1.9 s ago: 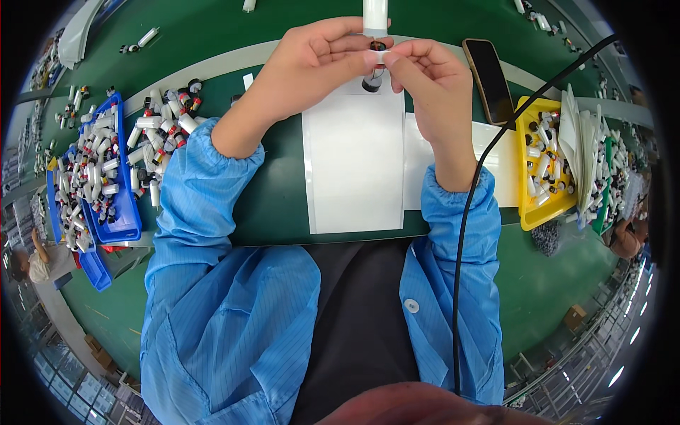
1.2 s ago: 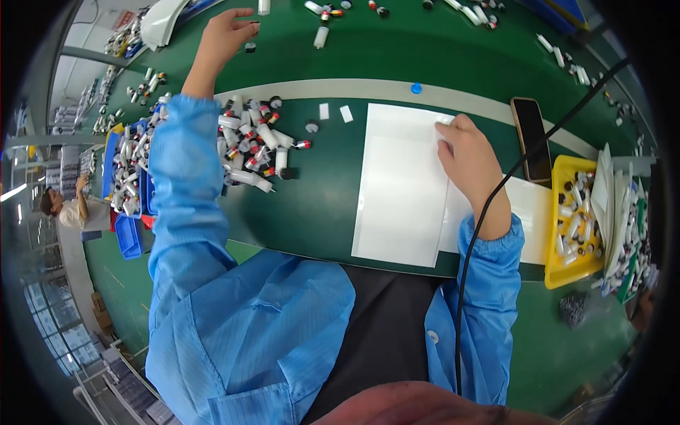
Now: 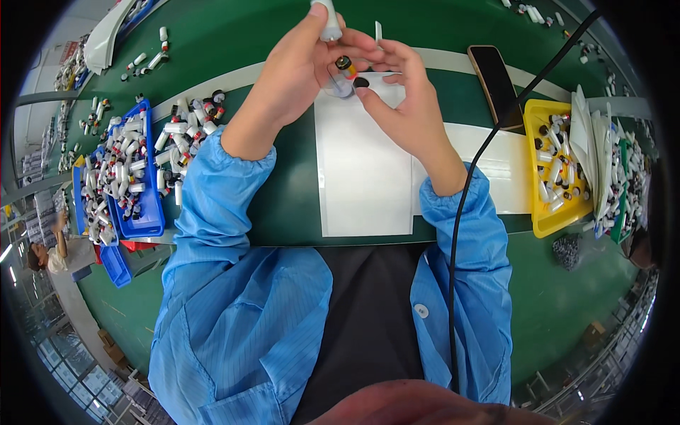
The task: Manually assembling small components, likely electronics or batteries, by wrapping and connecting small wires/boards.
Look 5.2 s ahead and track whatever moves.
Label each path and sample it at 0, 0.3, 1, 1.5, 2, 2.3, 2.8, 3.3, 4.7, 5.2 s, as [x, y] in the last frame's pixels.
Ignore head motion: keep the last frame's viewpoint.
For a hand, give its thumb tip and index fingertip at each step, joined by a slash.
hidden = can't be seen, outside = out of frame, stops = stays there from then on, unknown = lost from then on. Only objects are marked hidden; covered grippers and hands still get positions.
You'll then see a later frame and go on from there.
wired white cylinder and battery assembly: [342, 60] [347, 60] [374, 52] [369, 46] [370, 52] [373, 57] [372, 63] [178, 26] hidden hidden
wired white cylinder and battery assembly: hidden hidden [349, 87] [349, 87] [349, 87] [349, 87] [349, 87] [349, 87] [363, 51] [364, 52]
small white adhesive pad: [378, 32] [384, 31] [412, 29] [410, 29] [393, 58] [378, 62] [383, 61] hidden hidden hidden
small white adhesive pad: hidden hidden hidden hidden hidden hidden hidden hidden [394, 36] [404, 46]
left hand: [310, 9]/[349, 28] [312, 10]/[351, 14] [367, 62]/[383, 38] [370, 62]/[374, 34] [369, 59]/[377, 37] [373, 68]/[385, 45] [374, 69]/[387, 50] [170, 28]/[167, 17] [365, 51]/[377, 41] [362, 61]/[372, 38]
right hand: [363, 89]/[385, 44] [352, 92]/[387, 43] [384, 76]/[412, 41] [384, 75]/[411, 43] [410, 66]/[406, 57] [394, 67]/[391, 61] [399, 60]/[404, 55] [388, 90]/[385, 83] [379, 76]/[397, 50] [404, 65]/[414, 49]

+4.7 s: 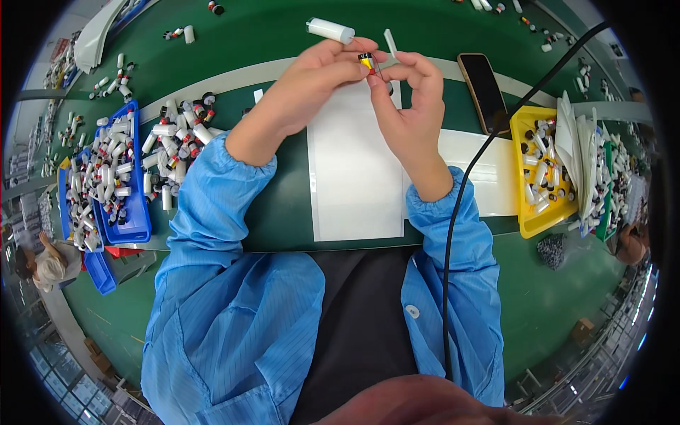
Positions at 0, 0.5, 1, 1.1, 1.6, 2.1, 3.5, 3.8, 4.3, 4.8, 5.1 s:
wired white cylinder and battery assembly: [361, 56] [362, 58] [370, 72] [371, 73] [369, 75] [182, 44] hidden hidden hidden hidden hidden
wired white cylinder and battery assembly: hidden hidden hidden hidden hidden hidden [283, 44] [316, 48] [368, 60] [367, 54] [364, 53]
small white adhesive pad: [390, 42] [400, 53] [370, 80] [370, 82] [374, 81] hidden hidden hidden hidden hidden hidden
small white adhesive pad: hidden hidden hidden hidden hidden hidden [326, 127] [382, 59] [401, 44] [404, 45] [403, 58]
left hand: [361, 57]/[372, 47] [357, 66]/[368, 44] [365, 80]/[379, 58] [366, 82]/[380, 60] [364, 80]/[380, 66] [189, 38]/[187, 24] outside [271, 9]/[303, 10] [373, 62]/[375, 37] [375, 62]/[375, 36] [370, 58]/[371, 36]
right hand: [372, 82]/[393, 57] [399, 71]/[409, 56] [384, 81]/[382, 77] [383, 83]/[381, 77] [386, 82]/[394, 61] [384, 111]/[385, 95] [330, 132]/[330, 120] [350, 94]/[382, 67] [370, 82]/[405, 53] [386, 72]/[409, 51] [386, 74]/[408, 61]

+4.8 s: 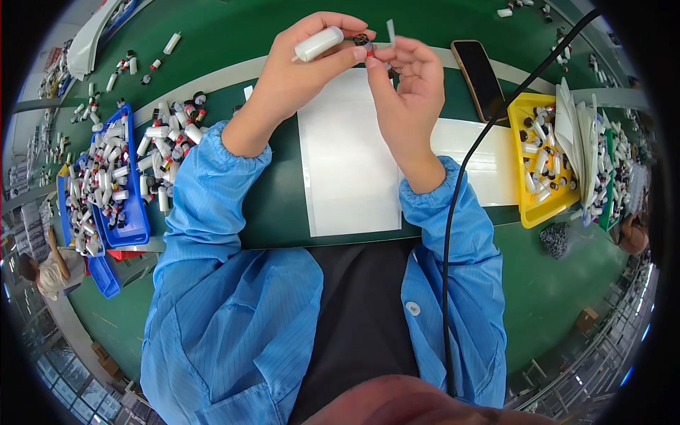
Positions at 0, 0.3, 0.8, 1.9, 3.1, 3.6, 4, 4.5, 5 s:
wired white cylinder and battery assembly: hidden hidden hidden hidden [193, 9] outside [343, 64] [362, 47] [352, 41]
small white adhesive pad: [391, 33] [390, 47] [386, 43] [366, 51] hidden hidden hidden hidden hidden
small white adhesive pad: hidden hidden hidden hidden hidden [324, 119] [368, 34] [404, 22] [390, 28]
left hand: [361, 53]/[360, 26] [356, 48]/[357, 27] [353, 48]/[361, 31] [365, 59]/[370, 22] [195, 8]/[182, 21] outside [314, 19]/[369, 30] [361, 53]/[370, 27] [352, 41]/[360, 19]
right hand: [374, 62]/[397, 40] [373, 64]/[396, 50] [391, 58]/[399, 42] [388, 50]/[393, 36] [328, 124]/[323, 112] [329, 124]/[333, 114] [338, 86]/[374, 47] [373, 64]/[400, 35] [371, 65]/[394, 37]

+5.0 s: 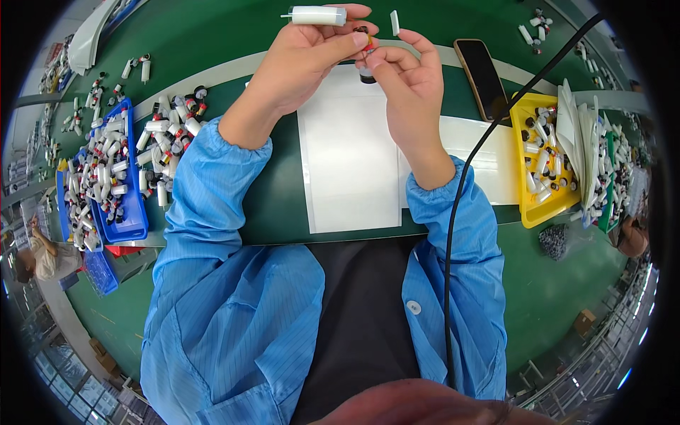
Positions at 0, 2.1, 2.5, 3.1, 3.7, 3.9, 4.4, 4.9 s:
wired white cylinder and battery assembly: [355, 36] [285, 31] [163, 49] hidden hidden hidden hidden hidden
wired white cylinder and battery assembly: hidden hidden hidden outside [352, 44] [359, 41] [358, 30] [371, 49]
small white adhesive pad: hidden hidden hidden [326, 115] [375, 28] [392, 28] [392, 26] [378, 55]
left hand: [355, 35]/[364, 14] [286, 10]/outside [171, 27]/[161, 25] outside [315, 9]/[361, 18] [351, 37]/[369, 22] [355, 34]/[359, 8] [368, 55]/[381, 27]
right hand: [374, 60]/[397, 32] [368, 73]/[359, 57] [333, 119]/[330, 106] [334, 120]/[336, 109] [359, 71]/[379, 45] [371, 66]/[396, 43] [375, 64]/[399, 41] [401, 56]/[394, 51]

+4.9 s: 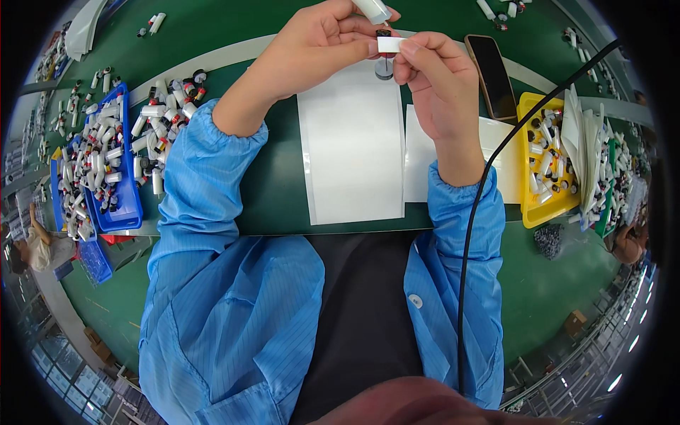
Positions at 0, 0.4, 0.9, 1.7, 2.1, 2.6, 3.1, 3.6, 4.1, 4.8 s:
wired white cylinder and battery assembly: [382, 38] [381, 38] [365, 41] hidden hidden hidden hidden hidden hidden hidden
wired white cylinder and battery assembly: hidden hidden hidden outside outside [304, 17] [353, 44] [368, 31] [366, 28] [365, 37]
small white adhesive pad: hidden hidden hidden hidden hidden [396, 33] [383, 28] [403, 28] [402, 32] [375, 44]
left hand: [380, 45]/[394, 16] [377, 48]/[390, 23] [365, 32]/[376, 4] outside outside outside [332, 8]/[367, 6] [368, 38]/outside [361, 35]/[371, 4] [369, 50]/[382, 21]
right hand: [414, 48]/[406, 42] [399, 49]/[402, 42] [398, 47]/[386, 38] [352, 104]/[344, 90] [349, 108]/[348, 94] [367, 67]/[395, 48] [363, 69]/[391, 37] [381, 60]/[408, 35] [413, 47]/[413, 36] [390, 45]/[388, 40]

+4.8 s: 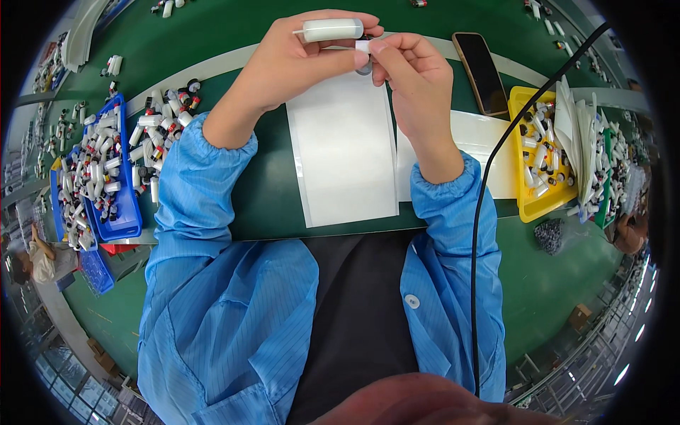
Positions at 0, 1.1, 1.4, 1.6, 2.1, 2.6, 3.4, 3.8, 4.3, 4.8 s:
wired white cylinder and battery assembly: [355, 40] [128, 68] hidden hidden hidden hidden hidden hidden hidden hidden
wired white cylinder and battery assembly: outside outside [175, 3] outside hidden hidden hidden hidden hidden hidden
wired white cylinder and battery assembly: outside outside outside outside outside outside [357, 30] [347, 29] [349, 36] [354, 50]
small white adhesive pad: hidden hidden hidden hidden [347, 78] [347, 52] [395, 19] [385, 27] [388, 28] [358, 56]
left hand: [358, 52]/[369, 23] [138, 43]/[127, 37] [179, 5]/[160, 7] [184, 6]/[185, 1] [204, 3]/outside outside [354, 33]/[367, 10] [352, 38]/[355, 6] [352, 43]/[361, 13] [354, 58]/[369, 31]
right hand: [378, 47]/[376, 42] [347, 102]/[340, 92] [348, 114]/[351, 100] [348, 103]/[354, 85] [347, 87]/[356, 77] [350, 78]/[358, 60] [376, 56]/[399, 30] [371, 57]/[395, 35] [381, 52]/[396, 36] [372, 58]/[371, 54]

